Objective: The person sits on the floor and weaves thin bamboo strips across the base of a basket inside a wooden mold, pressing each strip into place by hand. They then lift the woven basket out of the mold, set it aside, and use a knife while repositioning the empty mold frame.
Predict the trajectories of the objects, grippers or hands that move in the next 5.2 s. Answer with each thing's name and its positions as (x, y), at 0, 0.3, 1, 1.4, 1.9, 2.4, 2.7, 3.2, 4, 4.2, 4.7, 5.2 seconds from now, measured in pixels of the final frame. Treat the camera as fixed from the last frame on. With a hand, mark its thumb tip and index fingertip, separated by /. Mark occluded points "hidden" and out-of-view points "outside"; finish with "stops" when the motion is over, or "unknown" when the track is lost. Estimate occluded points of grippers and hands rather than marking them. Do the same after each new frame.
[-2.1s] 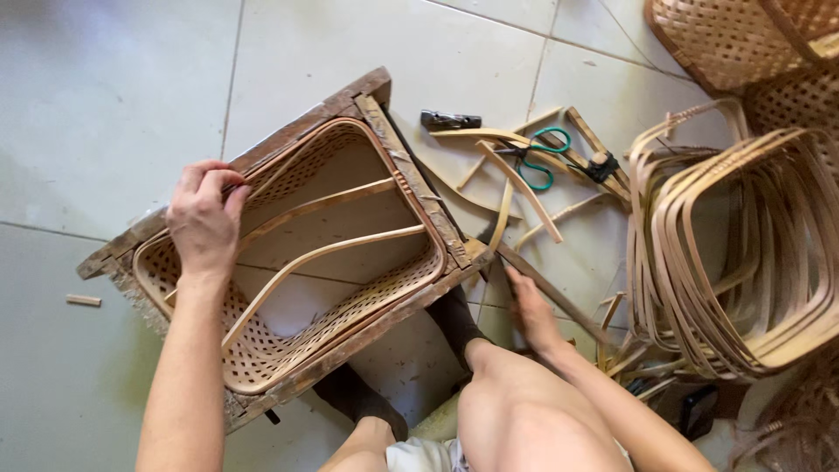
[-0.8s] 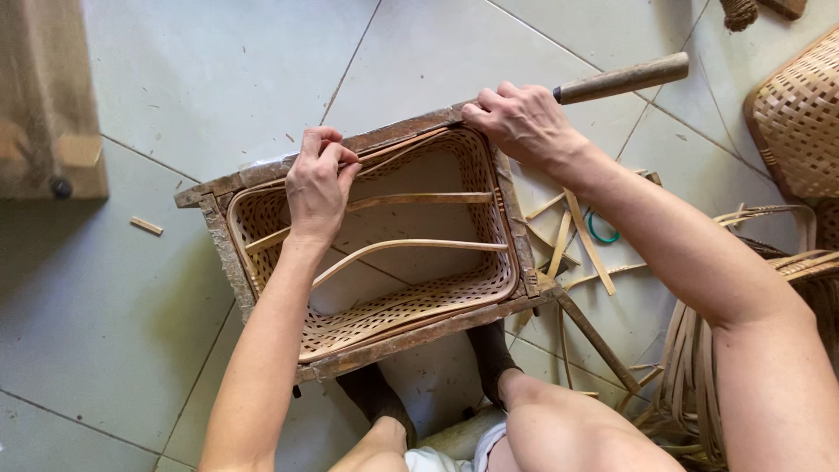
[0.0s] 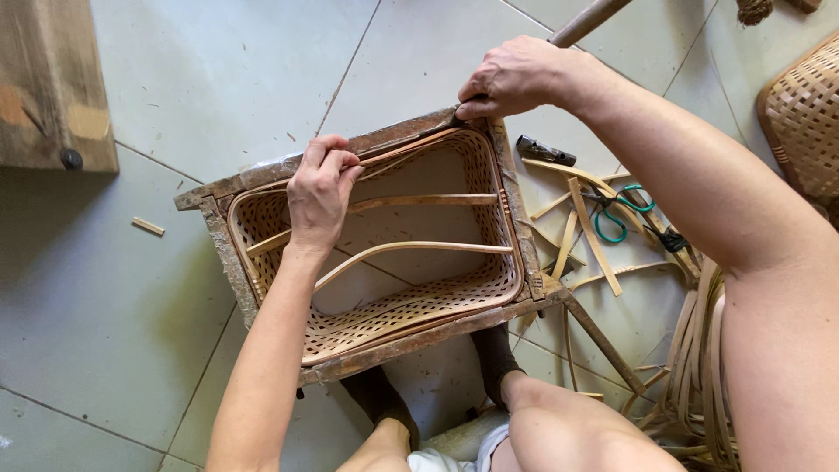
knife with wooden handle: (544, 50) (563, 64) (607, 142) (600, 136) (511, 114) (305, 117) (258, 72) (232, 52) (185, 103) (188, 109) (168, 129) (183, 149)
left hand: (358, 168)/(350, 164) (358, 160)/(350, 160) (359, 162)/(351, 160) (358, 161)/(351, 159) (223, 184)/(203, 184) (248, 200)/(231, 194) (245, 200)/(232, 196) (248, 202)/(206, 190) (252, 215)/(217, 192) (256, 215)/(223, 194) (262, 221)/(236, 202) (258, 228)/(239, 206)
right hand: (462, 115)/(474, 107) (465, 108)/(493, 102) (505, 136)/(511, 126) (510, 132)/(515, 140) (429, 102)/(439, 112) (279, 157)/(281, 147) (260, 153)/(283, 138) (260, 163)/(282, 149) (249, 182)/(242, 178) (256, 182)/(246, 182) (257, 198)/(252, 182) (244, 205)/(244, 196)

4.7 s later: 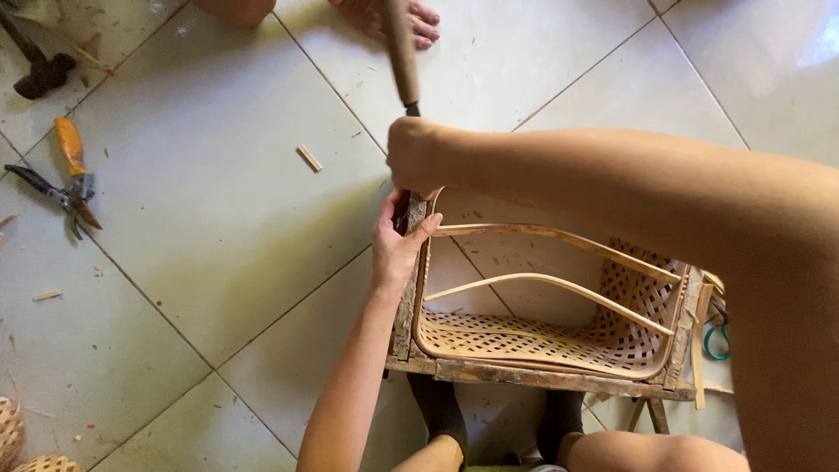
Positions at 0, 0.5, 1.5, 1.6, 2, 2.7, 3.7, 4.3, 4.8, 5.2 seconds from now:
knife with wooden handle: (412, 108) (420, 131) (771, 444) stops
thin bamboo strip: (725, 301) (725, 301) (725, 301) (725, 301) (720, 311) (680, 329) (658, 317) (653, 320) (659, 322) (663, 326)
left hand: (438, 218)/(415, 189) (434, 223)/(416, 193) (421, 268)/(417, 245) (491, 309)/(497, 295) (547, 409)/(556, 371) (541, 400)/(557, 373) (578, 343)/(575, 337) (583, 216)/(598, 205) (582, 216)/(599, 204) (584, 219)/(606, 207)
right hand: (429, 191)/(432, 176) (423, 194)/(426, 186) (679, 319)/(678, 320) (690, 308)/(690, 305) (676, 275)/(677, 263) (691, 228)/(663, 228) (655, 223)/(629, 229) (615, 225)/(618, 230) (609, 228)/(614, 231) (606, 229)/(614, 231)

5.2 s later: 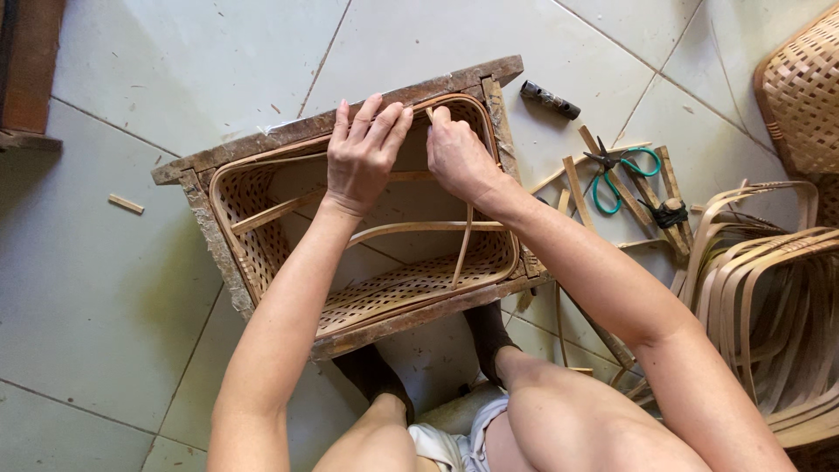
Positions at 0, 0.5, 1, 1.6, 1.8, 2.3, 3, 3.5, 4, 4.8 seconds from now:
thin bamboo strip: (469, 203) (465, 202) (460, 187) stops
thin bamboo strip: (619, 184) (619, 184) (615, 178) (432, 210) (403, 212) (428, 212) (427, 213) (428, 204) stops
thin bamboo strip: (582, 208) (582, 208) (582, 208) (582, 208) (582, 208) (582, 208) (582, 208) (586, 216) (591, 170) (400, 216)
left hand: (396, 131)/(407, 109) (393, 120)/(405, 106) (410, 332)/(397, 298) (411, 324)/(402, 296) (412, 328)/(403, 299) (363, 135)/(357, 116) (361, 125)/(356, 119) (388, 337)/(377, 306) (390, 334)/(381, 305) (365, 201)/(345, 180)
right hand: (431, 130)/(442, 129) (429, 138)/(431, 132) (577, 142)/(592, 121) (461, 101)/(446, 103) (404, 120)/(395, 128) (399, 135)/(409, 140) (392, 151)/(401, 136) (575, 184)/(590, 174) (593, 61)/(583, 65) (380, 137)/(378, 138)

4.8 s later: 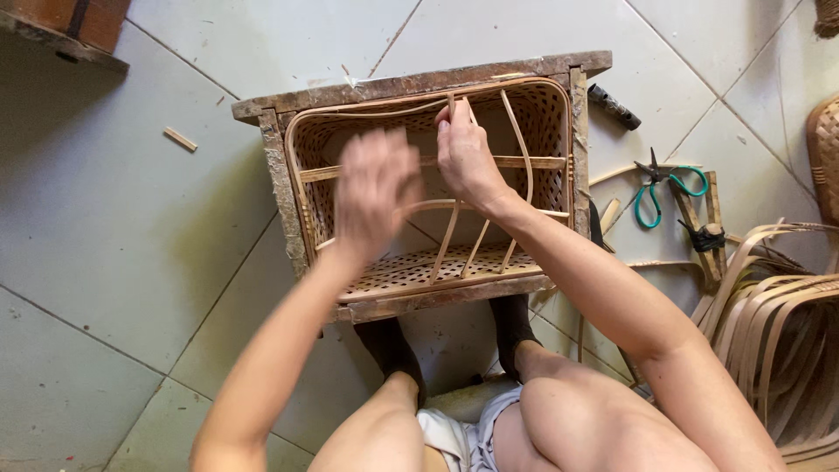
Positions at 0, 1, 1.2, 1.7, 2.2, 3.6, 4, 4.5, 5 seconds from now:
knife with wooden handle: (596, 229) (596, 229) (596, 229) (596, 229) (675, 222) (611, 195) stops
hammer with wooden handle: (636, 343) (636, 343) (636, 343) (636, 343) (636, 343) (636, 343) (636, 343) (636, 343) (701, 279)
thin bamboo strip: (607, 219) (607, 219) (607, 219) (612, 234) (623, 245) (423, 211) (418, 212) (414, 198) (414, 198)
left hand: (424, 179)/(411, 155) (407, 112)/(404, 106) (405, 111)/(404, 107) (342, 135)/(343, 128) (344, 130)/(340, 119) (363, 119)/(358, 109) (359, 117)/(355, 108) (319, 278)/(289, 243) (331, 260)/(304, 229)
right hand: (447, 119)/(444, 121) (431, 144)/(435, 134) (425, 148)/(427, 133) (602, 182)/(607, 183) (650, 169)/(658, 176) (384, 139)/(393, 137) (375, 152)/(378, 141) (585, 285)/(596, 276) (650, 261)/(663, 261)

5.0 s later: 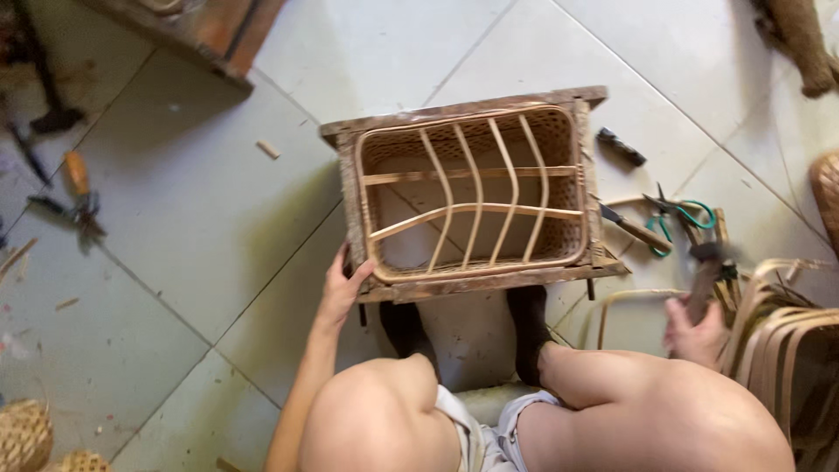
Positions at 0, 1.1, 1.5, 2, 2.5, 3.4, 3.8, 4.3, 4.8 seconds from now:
hammer with wooden handle: (701, 291) (409, 135) (478, 129) (617, 142) (647, 251) (505, 286) (672, 195) (645, 244) (645, 244)
left hand: (372, 262)/(352, 238) (381, 257)/(358, 234) (380, 258)/(357, 235) (375, 264)/(353, 242) (368, 267)/(350, 246) (375, 258)/(355, 237) (345, 237)/(347, 225) (351, 243)/(349, 219) (302, 257)/(300, 235)
right hand: (666, 295)/(681, 298) (453, 162)/(438, 120) (522, 166)/(513, 123) (627, 182)/(640, 142) (637, 271)/(649, 231) (571, 403)/(539, 379) (663, 247)/(685, 230) (604, 211)/(604, 200) (622, 217)/(625, 196)

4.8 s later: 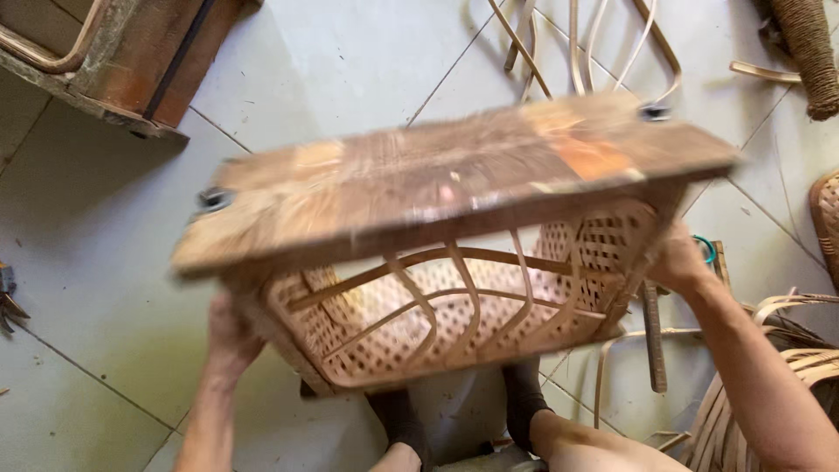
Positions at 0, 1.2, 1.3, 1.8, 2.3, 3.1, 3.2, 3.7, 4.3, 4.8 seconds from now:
wooden mold frame with woven basket: (452, 249) (423, 254) (425, 253) (423, 250) (428, 245) (439, 236) (434, 234) (423, 234) (421, 236) (429, 239)
hammer with wooden handle: (653, 321) (655, 298) (662, 284) (700, 360) (571, 292) (458, 319) (460, 316) (391, 330) (395, 254) (666, 204)
left hand: (267, 313)/(261, 287) (322, 278)/(270, 249) (322, 278)/(270, 248) (323, 283)/(269, 254) (322, 284)/(270, 255) (324, 279)/(276, 257) (319, 273)/(273, 255) (321, 262)/(282, 242) (322, 254)/(282, 233) (322, 255)/(278, 234)
right hand: (617, 249)/(618, 225) (633, 258)/(662, 249) (637, 257)/(659, 249) (782, 369)/(764, 381) (550, 303)/(575, 316) (432, 341)/(443, 339) (435, 337)/(442, 337) (376, 347)/(370, 330) (375, 260)/(378, 250) (709, 231)/(718, 223)

